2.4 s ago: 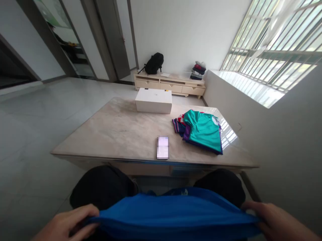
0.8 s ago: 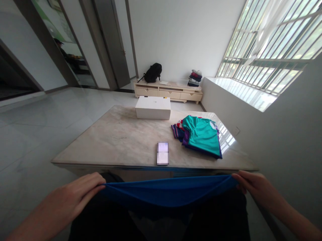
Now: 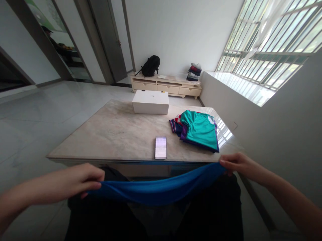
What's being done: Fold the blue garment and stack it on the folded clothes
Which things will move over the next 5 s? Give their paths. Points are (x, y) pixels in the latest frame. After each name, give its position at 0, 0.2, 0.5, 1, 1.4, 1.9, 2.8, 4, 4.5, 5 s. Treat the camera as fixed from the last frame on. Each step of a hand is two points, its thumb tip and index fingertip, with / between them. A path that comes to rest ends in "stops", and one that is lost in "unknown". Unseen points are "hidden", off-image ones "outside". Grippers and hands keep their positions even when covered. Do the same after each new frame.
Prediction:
blue T-shirt: (160, 191) (161, 165) (166, 175) (166, 204) (167, 201) (166, 199) (164, 219) (174, 209) (178, 203) (177, 199)
left hand: (106, 170)/(92, 179) (116, 151)/(104, 163) (137, 218)/(114, 236) (177, 217)/(165, 236) (171, 202)/(164, 228) (174, 209)/(166, 233) outside (156, 217)/(159, 221) (149, 208)/(157, 207) (143, 204)/(154, 200)
right hand: (219, 160)/(224, 170) (219, 128)/(222, 137) (211, 189)/(220, 206) (174, 220)/(172, 232) (171, 222)/(170, 231) (166, 234)/(164, 231) (189, 217)/(179, 222) (197, 205)/(187, 206) (209, 193)/(199, 191) (210, 193)/(200, 190)

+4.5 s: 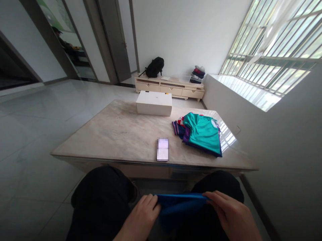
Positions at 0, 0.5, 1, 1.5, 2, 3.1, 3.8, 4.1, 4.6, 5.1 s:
blue T-shirt: (180, 208) (180, 204) (182, 204) (175, 194) (173, 196) outside (210, 150) (219, 140) (210, 132) (210, 133)
left hand: (150, 211)/(159, 211) (144, 207)/(156, 203) (152, 209)/(154, 210) (144, 182)/(142, 182) (125, 186)/(125, 179) unknown
right hand: (213, 200)/(203, 197) (215, 200)/(204, 196) (221, 190)/(212, 187) (217, 180)/(212, 178) (225, 183)/(219, 177) unknown

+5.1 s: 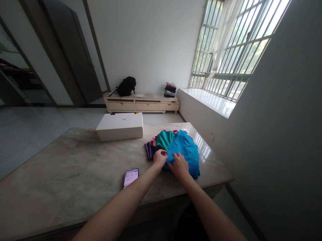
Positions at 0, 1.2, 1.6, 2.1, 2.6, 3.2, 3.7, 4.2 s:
blue T-shirt: (184, 153) (194, 171) (170, 206) (182, 116) (179, 152) (175, 154) (176, 152) (178, 152)
left hand: (169, 152)/(167, 151) (190, 173)/(185, 165) (156, 183)/(155, 177) (171, 123)/(170, 119) (175, 149)/(174, 148) (167, 148)/(163, 141) (154, 146)/(155, 148) (161, 146)/(163, 149)
right hand: (170, 163)/(173, 156) (215, 130)/(214, 131) (205, 163)/(202, 163) (201, 127)/(199, 127) (188, 150)/(187, 146) (181, 147)/(187, 143) (161, 165)/(165, 149) (169, 163)/(167, 149)

